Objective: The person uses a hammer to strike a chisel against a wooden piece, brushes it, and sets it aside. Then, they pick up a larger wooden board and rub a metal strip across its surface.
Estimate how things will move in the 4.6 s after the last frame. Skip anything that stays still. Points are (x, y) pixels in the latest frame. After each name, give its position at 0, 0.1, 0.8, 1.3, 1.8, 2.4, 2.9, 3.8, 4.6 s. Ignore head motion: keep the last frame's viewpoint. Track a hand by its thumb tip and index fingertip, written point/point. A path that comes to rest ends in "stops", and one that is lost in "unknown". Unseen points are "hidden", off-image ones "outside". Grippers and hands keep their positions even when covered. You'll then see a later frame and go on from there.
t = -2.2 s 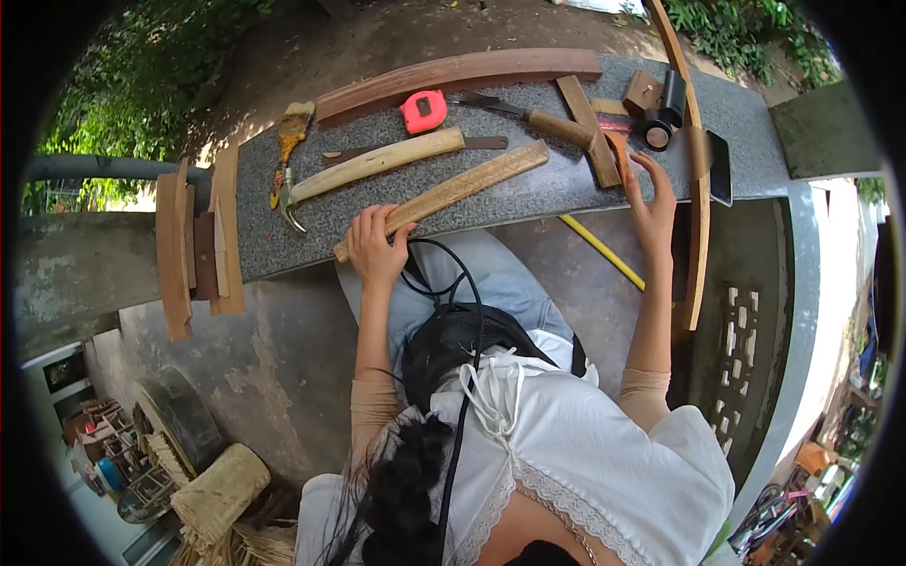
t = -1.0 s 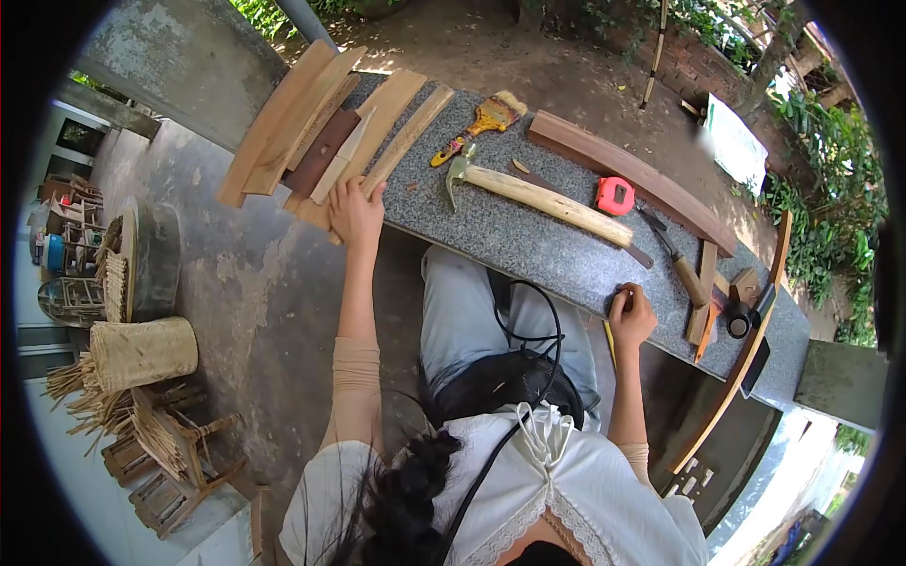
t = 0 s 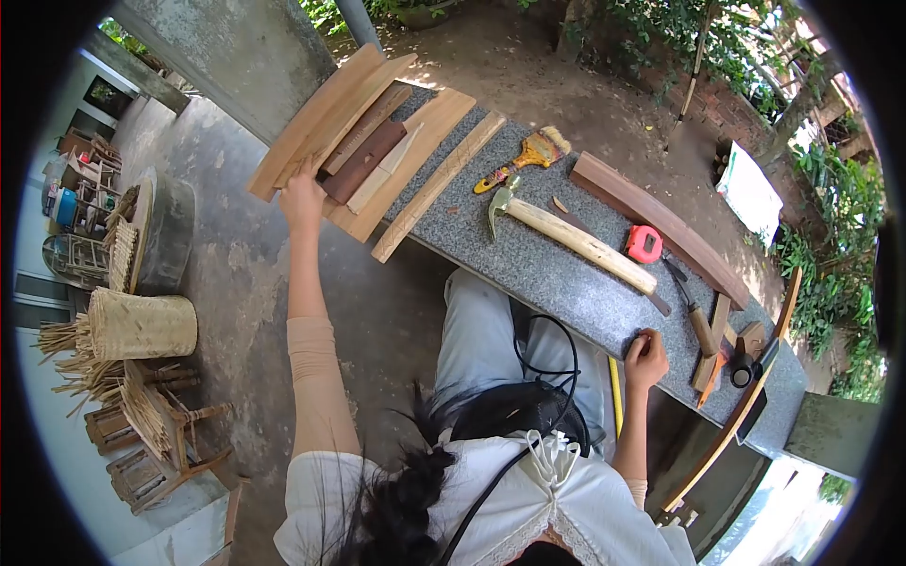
wide wooden board: (340, 116) (340, 113) (320, 117) (371, 131) (557, 368) (597, 335) (591, 337) (588, 315) (586, 316)
claw hammer with wooden handle: (566, 236) (566, 236) (566, 236) (566, 236) (566, 236) (566, 236) (566, 236) (576, 237) (502, 123)
left hand: (311, 179)/(308, 160) (307, 169)/(302, 157) (262, 159)/(259, 148) (268, 224)/(275, 191) (479, 442)/(499, 413) (568, 284)/(568, 261) (545, 369)/(569, 330) (570, 279)/(574, 246) (506, 142)/(500, 127)
right hand: (644, 337)/(643, 334) (644, 338)/(643, 334) (646, 334)/(644, 334) (644, 336)/(644, 335) (655, 401)/(667, 376) (686, 399)/(666, 402) (674, 391)/(660, 398) (639, 343)/(656, 328) (639, 340)/(656, 324)

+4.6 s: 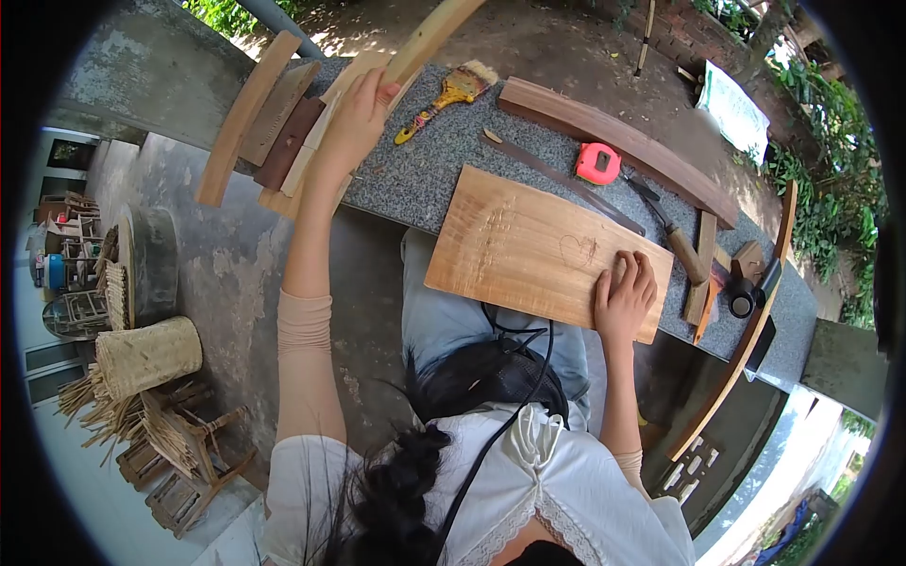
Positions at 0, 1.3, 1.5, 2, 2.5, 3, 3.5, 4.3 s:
wide wooden board: (546, 255) (546, 255) (546, 255) (546, 255) (546, 255) (546, 255) (564, 237) (567, 244)
claw hammer with wooden handle: (396, 68) (361, 109) stops
thin dark metal saw blade: (566, 181) (578, 190) (577, 190) (571, 178) (576, 246) (582, 279) (641, 299) (633, 300)
left hand: (392, 86)/(390, 72) (533, 167)/(535, 153) (530, 166)/(531, 152) (521, 163)/(518, 153) (511, 202)/(514, 192) (577, 261)/(579, 257) (595, 302)/(603, 219) (606, 283)/(603, 222)
right hand: (608, 273)/(626, 253) (608, 271)/(628, 253) (609, 271)/(629, 253) (608, 277)/(629, 260) (668, 259)/(651, 245) (627, 334)/(608, 332) (625, 366)/(620, 369) (611, 358)/(605, 355)

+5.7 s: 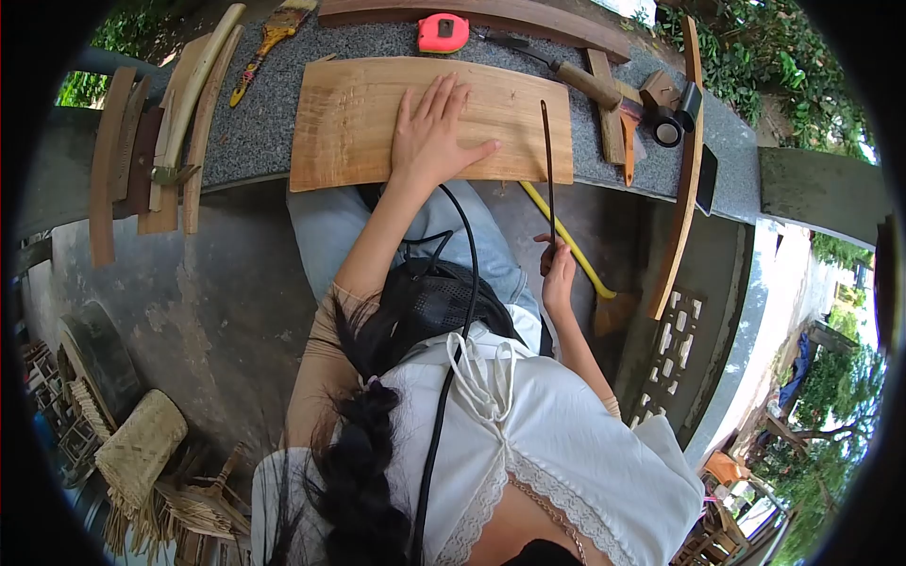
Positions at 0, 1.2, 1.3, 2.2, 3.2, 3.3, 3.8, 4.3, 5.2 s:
wide wooden board: (433, 122) (436, 125) (433, 128) (405, 122) (411, 124) (409, 121) (393, 113) (394, 111) (431, 89)
thin dark metal saw blade: (549, 175) (569, 184) (566, 183) (574, 181) (556, 170) (554, 169) (516, 137) (572, 135) (629, 199)
pink tape measure: (442, 33) (442, 33) (442, 33) (446, 32) (229, 103) stops
chisel with wooden handle: (558, 67) (558, 67) (558, 67) (558, 67) (558, 67) (558, 67) (558, 67) (558, 67) (597, 107)
left hand: (495, 145)/(465, 83) (462, 170)/(494, 131) (458, 168)/(491, 132) (462, 49)/(440, 16) (453, 183)/(448, 116) (449, 181)/(445, 114) (441, 162)/(427, 99) (443, 91)/(432, 60) (593, 118)/(620, 119)
right hand: (556, 242)/(542, 244) (557, 248)/(552, 253) (557, 247)/(551, 253) (557, 244)/(549, 250) (551, 232)/(545, 239) (551, 232)/(545, 238) (532, 209)/(532, 212) (558, 205)/(551, 214) (595, 230)/(581, 238)

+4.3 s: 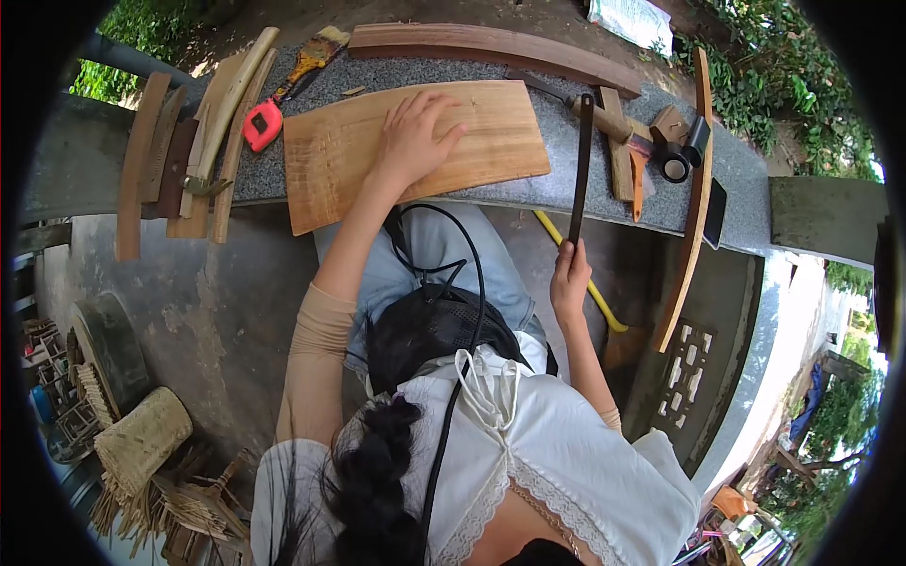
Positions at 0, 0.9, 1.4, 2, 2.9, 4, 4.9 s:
wide wooden board: (416, 146) (451, 127) (440, 136) (444, 149) stops
thin dark metal saw blade: (582, 173) (637, 235) (564, 207) (524, 166) (537, 209) (520, 167) (528, 187)
chisel with wooden handle: (579, 106) (608, 144) stops
left hand: (462, 130)/(453, 99) (603, 156)/(628, 157) (497, 168)/(500, 117) (497, 171)/(494, 126) (472, 151)/(461, 113) (471, 149)/(459, 111) unknown
right hand: (567, 240)/(561, 249) (603, 264)/(589, 272) (563, 266)/(557, 273) (536, 236)/(536, 242) (545, 275)/(546, 273) (536, 239)/(540, 236) (540, 257)/(543, 253)

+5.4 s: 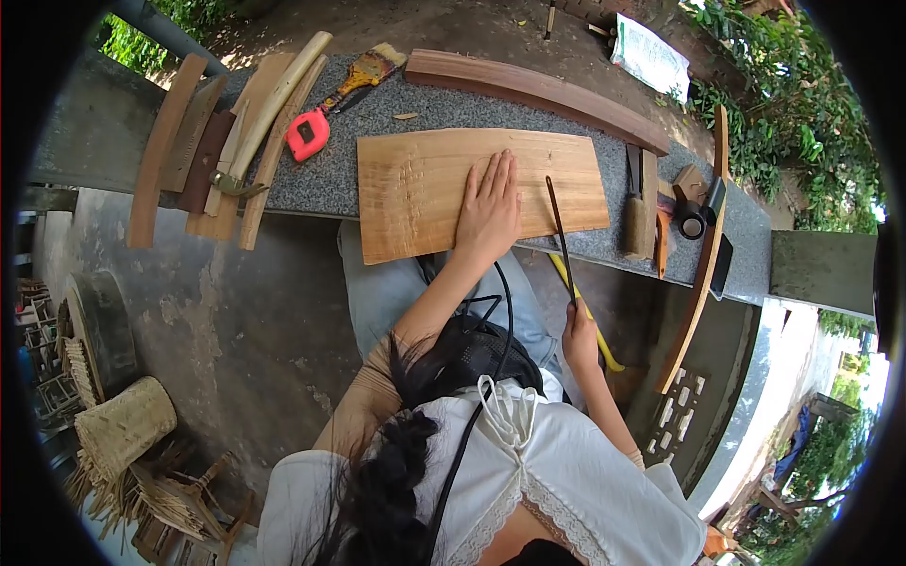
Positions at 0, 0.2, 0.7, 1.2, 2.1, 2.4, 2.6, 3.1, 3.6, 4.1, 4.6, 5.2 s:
thin dark metal saw blade: (562, 242) (560, 226) (558, 213) (559, 212) (562, 230) (567, 257) (561, 230) (562, 231) (564, 236) (565, 244) (566, 247) (560, 222)
right hand: (569, 308)/(571, 307) (564, 297)/(566, 296) (564, 289)/(565, 287) (563, 288)/(565, 287) (568, 300)/(573, 294) (570, 315)/(574, 310) (569, 298)/(572, 294) (567, 300)/(569, 297) (568, 306)/(570, 301) (569, 310)/(571, 307) (573, 312)/(574, 314) (567, 295)/(569, 292)

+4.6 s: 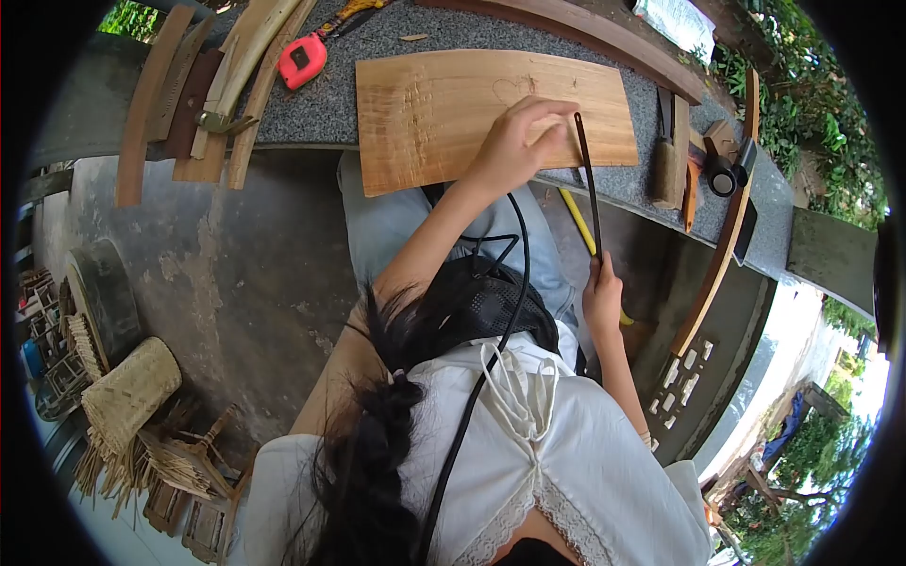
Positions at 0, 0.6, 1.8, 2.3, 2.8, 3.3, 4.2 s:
thin dark metal saw blade: (590, 187) (585, 159) (582, 144) (584, 148) (582, 149) (584, 145) (582, 130)
left hand: (561, 136)/(565, 116) (578, 512)/(557, 488) (613, 521)/(584, 499) outside/(593, 532) (567, 106)/(564, 100) (530, 109)/(512, 75) (530, 111)/(510, 76)
right hand: (595, 258)/(596, 261) (590, 239)/(591, 236) (589, 226)/(590, 225) (590, 227)/(592, 222) (589, 231)/(592, 225) (588, 227)/(591, 221) (588, 212)/(590, 207)

